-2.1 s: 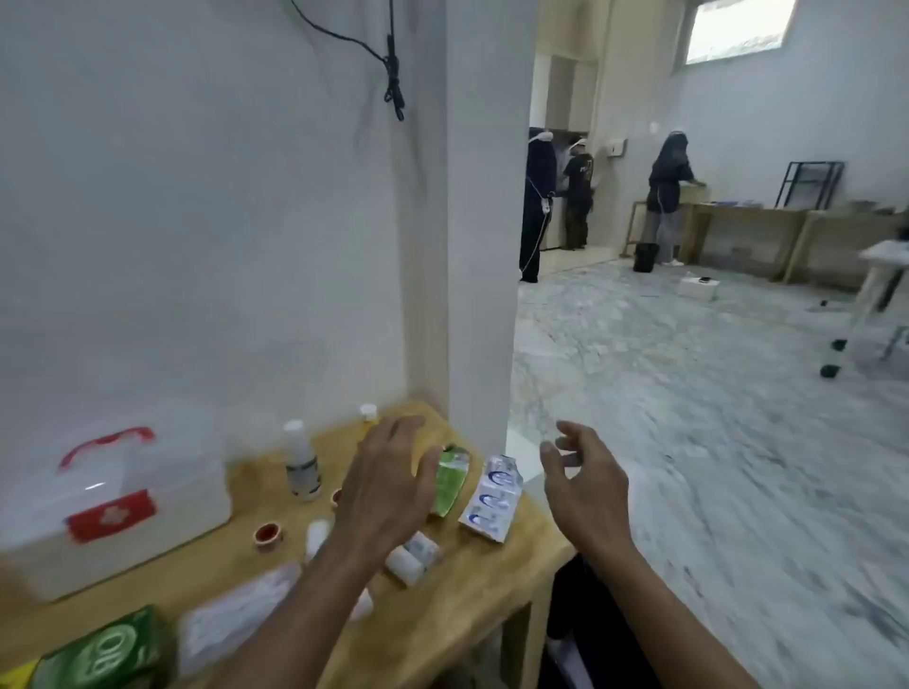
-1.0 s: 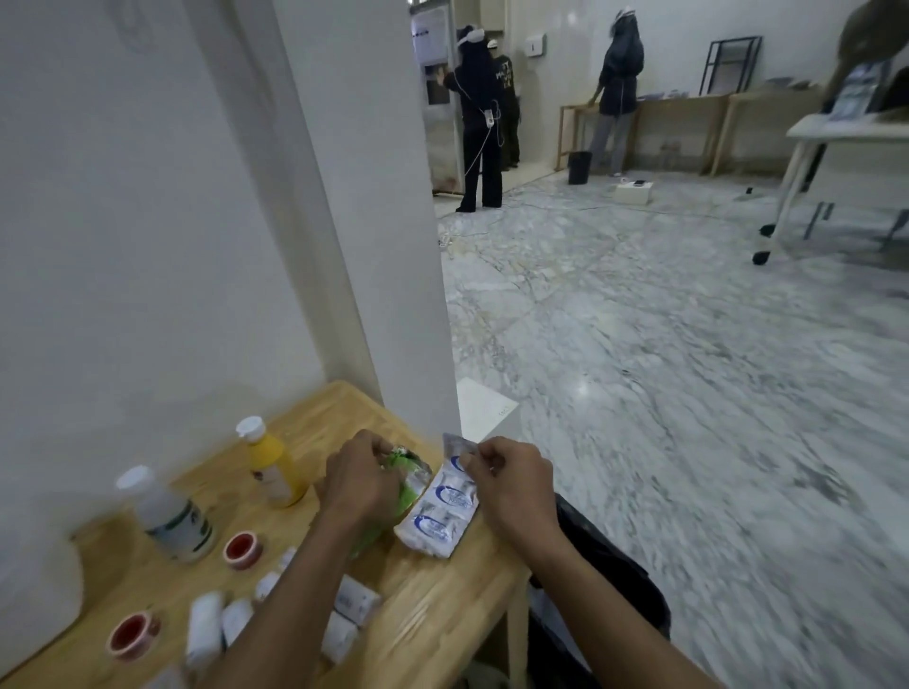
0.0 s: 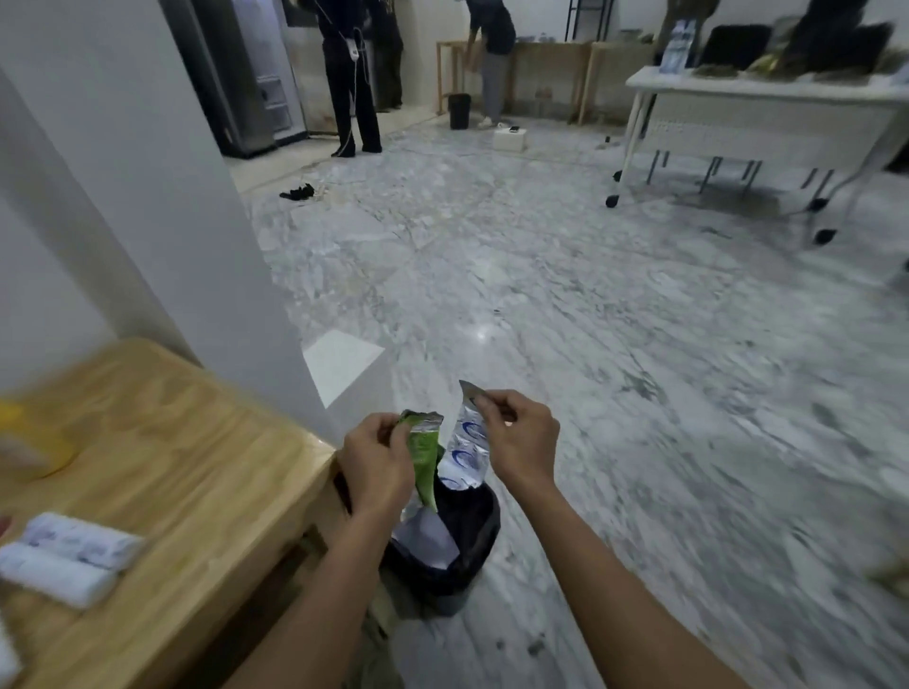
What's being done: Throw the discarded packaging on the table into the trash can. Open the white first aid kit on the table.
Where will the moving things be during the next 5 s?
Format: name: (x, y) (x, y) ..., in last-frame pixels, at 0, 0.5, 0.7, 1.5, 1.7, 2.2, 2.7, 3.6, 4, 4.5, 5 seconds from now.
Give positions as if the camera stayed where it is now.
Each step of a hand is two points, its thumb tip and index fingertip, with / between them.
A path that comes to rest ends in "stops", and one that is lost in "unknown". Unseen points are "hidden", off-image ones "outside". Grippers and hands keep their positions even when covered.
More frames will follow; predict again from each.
green foil wrapper: (423, 457) (425, 468) (424, 470) (420, 529) (420, 529) (420, 529) hidden hidden hidden hidden hidden
white and blue foil wrapper: (467, 440) (450, 474) (448, 480) (436, 542) (436, 542) (436, 542) hidden hidden hidden hidden hidden
left hand: (405, 420)/(410, 422) (413, 437)/(415, 434) (409, 440)/(412, 439) (418, 427)/(403, 418) (438, 401)/(421, 392) (330, 370)/(311, 344) outside outside outside outside outside
right hand: (481, 396)/(477, 398) (459, 431)/(456, 432) (455, 437)/(451, 437) (451, 434)/(467, 423) (470, 399)/(485, 389) (378, 343)/(396, 319) outside outside outside outside outside

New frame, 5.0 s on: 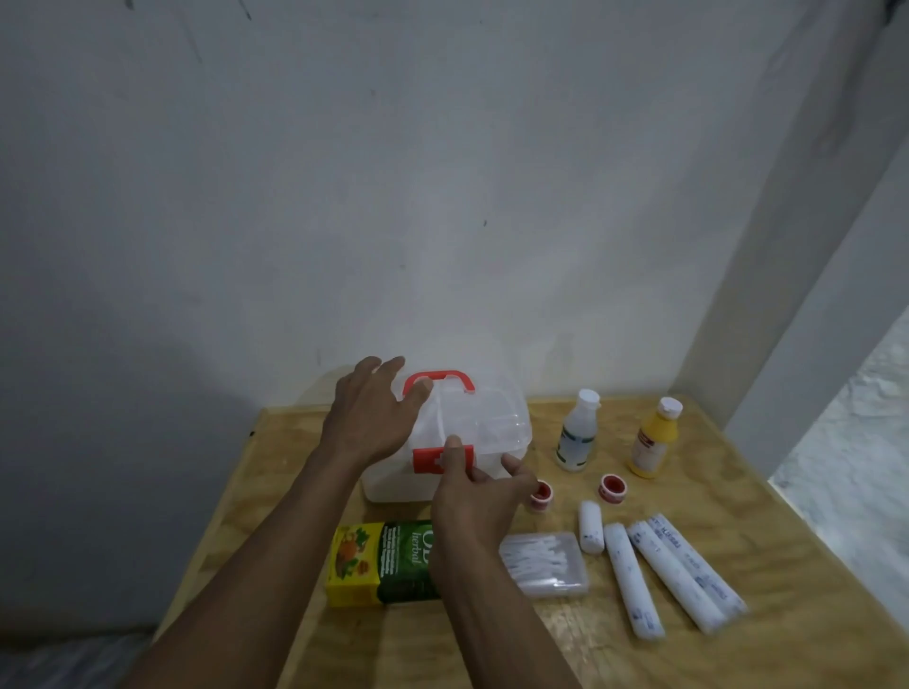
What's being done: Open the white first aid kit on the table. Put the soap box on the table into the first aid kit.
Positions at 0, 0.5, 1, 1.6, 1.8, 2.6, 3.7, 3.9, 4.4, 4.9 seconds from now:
green and yellow OB Herbal box: (393, 563) (393, 563) (393, 563) (393, 563) (393, 563) (393, 563) (398, 561) (396, 561) (496, 513) (508, 403)
left hand: (425, 379)/(399, 355) (424, 380)/(398, 355) (412, 379)/(396, 358) (385, 377)/(349, 348) (402, 395)/(356, 363) (418, 421)/(415, 397) (419, 425)/(417, 397) (416, 430)/(416, 398) stops
right hand: (456, 438)/(502, 453) (424, 476)/(452, 447) (454, 434)/(461, 420) (456, 347)/(463, 335) (454, 299)/(460, 290) (452, 248)/(467, 233) (421, 582)/(422, 507) (416, 594)/(417, 510) (537, 546)/(526, 454) (522, 401)/(519, 349)

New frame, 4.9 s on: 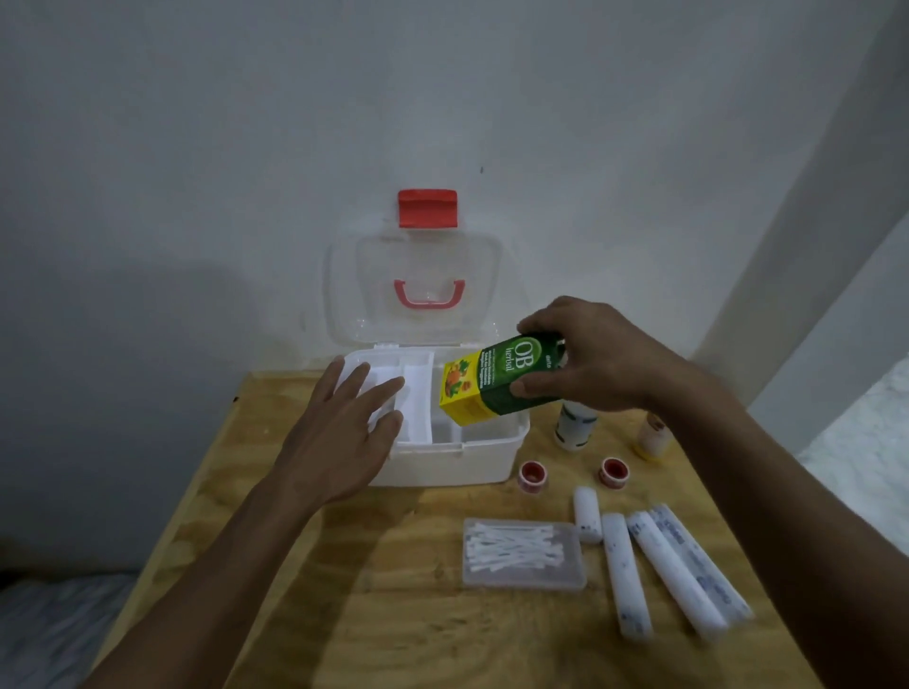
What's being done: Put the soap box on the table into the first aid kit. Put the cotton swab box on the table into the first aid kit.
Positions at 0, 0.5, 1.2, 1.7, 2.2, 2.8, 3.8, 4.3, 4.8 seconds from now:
green and yellow OB Herbal box: (500, 378) (468, 400) (460, 421) (446, 428) stops
clear cotton swab box: (523, 553) (523, 553) (523, 553) (523, 553) (523, 553) (523, 553) (522, 559) (546, 398) (474, 384)
right hand: (513, 380)/(515, 319) (461, 402)/(463, 359) (467, 385)/(451, 369) (439, 378)/(438, 339) (427, 374)/(432, 324) (425, 370)/(428, 326) (543, 610)/(546, 516) (563, 437)/(576, 361) (472, 399)/(482, 341)

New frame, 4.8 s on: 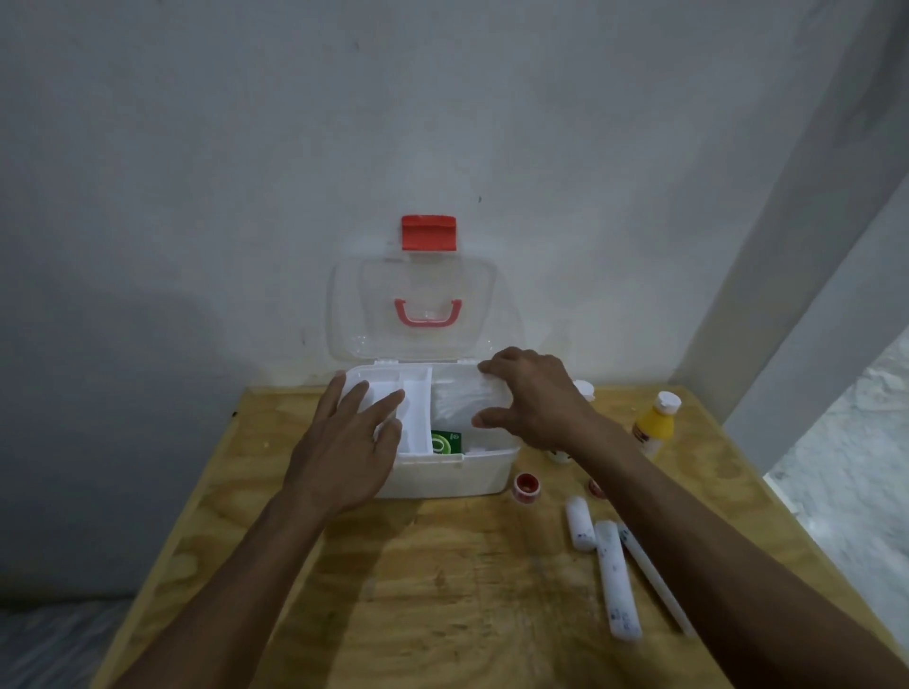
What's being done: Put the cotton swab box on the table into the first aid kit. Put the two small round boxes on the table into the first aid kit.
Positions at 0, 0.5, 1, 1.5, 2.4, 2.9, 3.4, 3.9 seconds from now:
clear cotton swab box: (473, 398) (459, 407) (453, 409) (445, 410) (454, 415) stops
left hand: (392, 419)/(398, 387) (394, 419)/(398, 387) (393, 418)/(397, 388) (393, 417)/(397, 386) (394, 417)/(398, 386) (392, 419)/(397, 390) (518, 503)/(511, 484) (535, 511)/(530, 492)
right hand: (471, 412)/(479, 357) (453, 421)/(464, 375) (455, 416)/(456, 392) (459, 393)/(450, 368) (416, 382)/(427, 348) (542, 394)/(536, 384) (613, 478)/(618, 465) (602, 484)/(598, 476)

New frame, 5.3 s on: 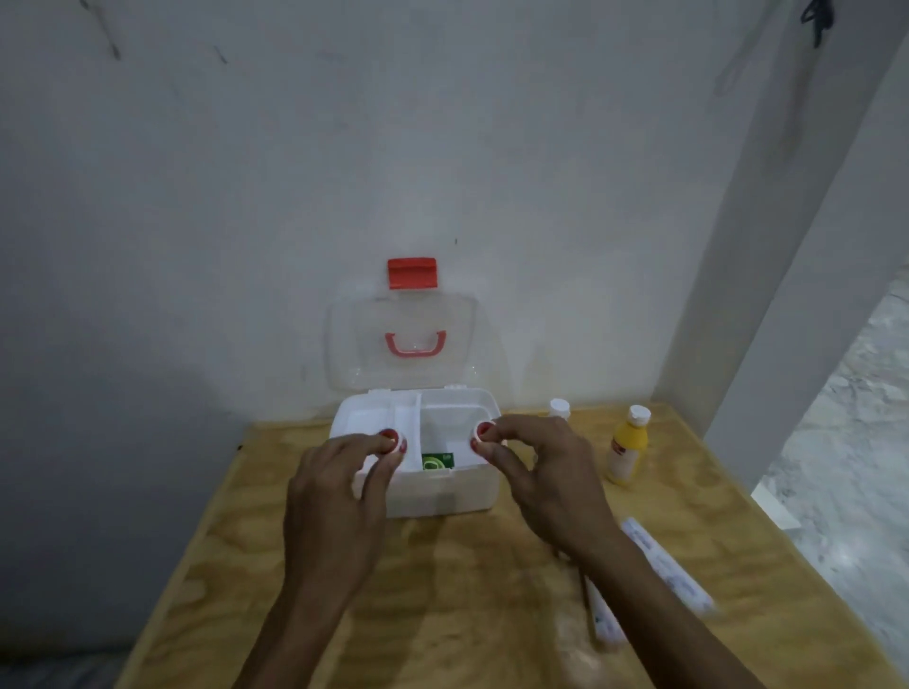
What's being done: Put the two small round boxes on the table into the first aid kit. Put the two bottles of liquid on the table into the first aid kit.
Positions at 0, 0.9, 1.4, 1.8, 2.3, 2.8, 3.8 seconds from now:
small round red and white tape roll: (389, 440) (354, 419) stops
small round red and white tape roll: (484, 432) (375, 406) (375, 409) stops
left hand: (395, 458)/(395, 442) (360, 417)/(348, 411) (359, 417)/(351, 411) (358, 417)/(351, 409) (395, 413)/(385, 398) (578, 429)/(566, 390) (581, 417)/(574, 397)
right hand: (480, 443)/(481, 440) (368, 403)/(374, 397) (367, 406)/(376, 398) (369, 405)/(375, 397) (441, 405)/(442, 394) (648, 421)/(665, 402) (642, 415)/(652, 402)

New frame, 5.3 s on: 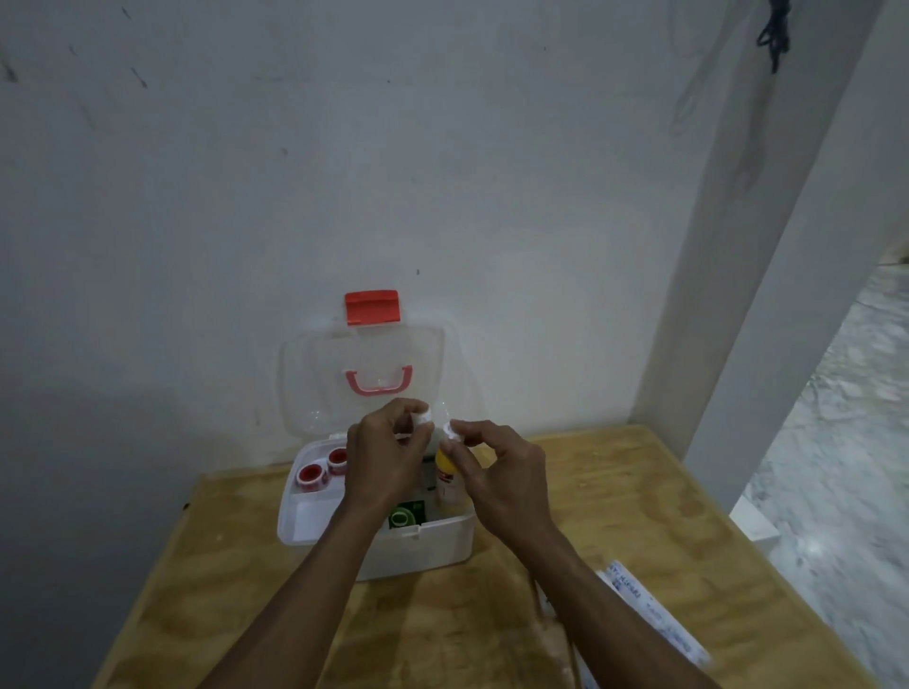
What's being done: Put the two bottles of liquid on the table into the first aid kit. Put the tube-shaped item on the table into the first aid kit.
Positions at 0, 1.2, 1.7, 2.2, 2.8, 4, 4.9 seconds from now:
short white gauze roll: (547, 592) (547, 592) (547, 592) (549, 582) (532, 594) (309, 492) (334, 505)
long white gauze roll: (589, 656) (589, 656) (589, 656) (585, 631) (586, 637) (369, 461) (358, 486)
left hand: (428, 421)/(424, 401) (429, 445)/(430, 424) (482, 482)/(476, 451) (563, 565)/(548, 545) (554, 588)/(546, 598) (310, 497)/(301, 473) (329, 500)/(320, 479)
right hand: (450, 438)/(453, 422) (443, 466)/(452, 440) (586, 502)/(587, 483) (580, 638)/(588, 614) (588, 650)/(596, 633) (359, 452)/(375, 444) (352, 464)/(381, 463)

